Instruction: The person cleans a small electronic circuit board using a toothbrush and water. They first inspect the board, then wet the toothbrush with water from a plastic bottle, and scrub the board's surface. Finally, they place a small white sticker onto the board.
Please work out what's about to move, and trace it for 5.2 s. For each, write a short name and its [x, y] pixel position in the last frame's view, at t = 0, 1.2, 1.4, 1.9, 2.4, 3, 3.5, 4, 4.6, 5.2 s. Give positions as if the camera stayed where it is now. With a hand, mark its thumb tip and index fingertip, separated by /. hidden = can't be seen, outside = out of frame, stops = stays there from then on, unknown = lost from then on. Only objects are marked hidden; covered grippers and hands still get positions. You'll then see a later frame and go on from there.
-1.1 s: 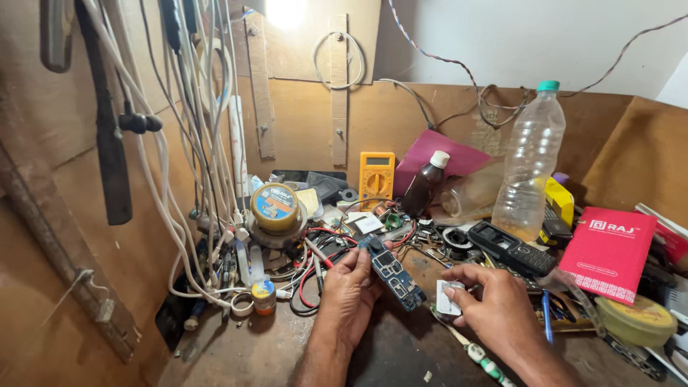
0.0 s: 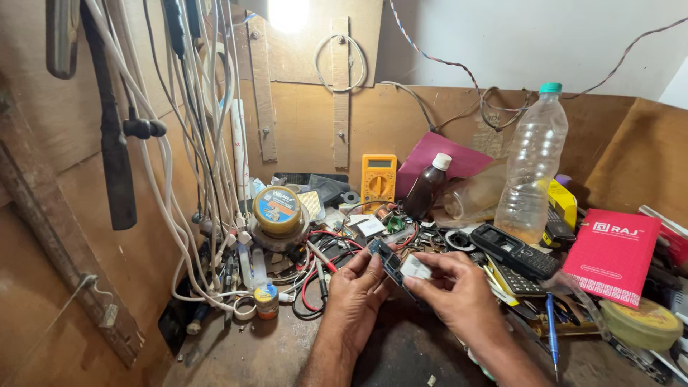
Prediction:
blue phone circuit board: [393, 271] [396, 270] [389, 263] [395, 271] [391, 269] [387, 260] [398, 276] [410, 280] [411, 283] [430, 277]
small metal shield with white label: [416, 269] [394, 268] [391, 266] [391, 263] [390, 265] [391, 266] [392, 267] [406, 270] [406, 272] [429, 269]
left hand: [377, 257]/[385, 246] [379, 256]/[378, 237] [378, 257]/[377, 237] [371, 253]/[371, 235] [374, 253]/[374, 236] [377, 254]/[373, 235] [369, 254]/[380, 245] [395, 263]/[395, 244] [403, 273]/[395, 256] [407, 269]/[402, 256]
right hand: [408, 281]/[414, 257] [389, 286]/[395, 256] [389, 280]/[390, 259] [395, 289]/[399, 261] [396, 286]/[395, 263] [393, 278]/[390, 258] [426, 265]/[421, 264] [419, 277]/[416, 274] [425, 268]/[419, 271] [441, 260]/[435, 262]

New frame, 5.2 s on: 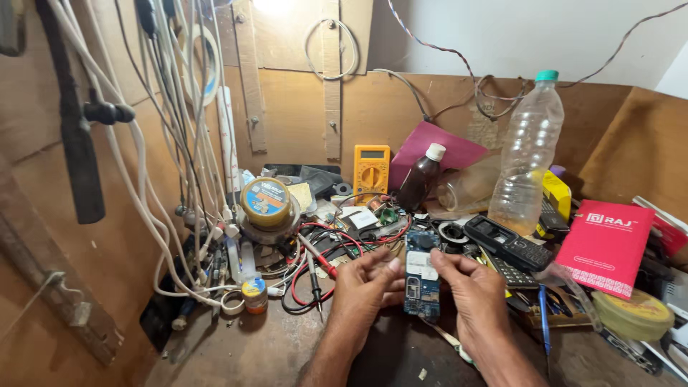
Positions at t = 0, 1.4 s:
blue phone circuit board: [421, 274] [389, 261]
small metal shield with white label: [421, 266] [385, 254]
left hand: [398, 266]/[393, 252] [374, 260]/[366, 249]
right hand: [433, 256]/[427, 259] [398, 293]/[410, 253]

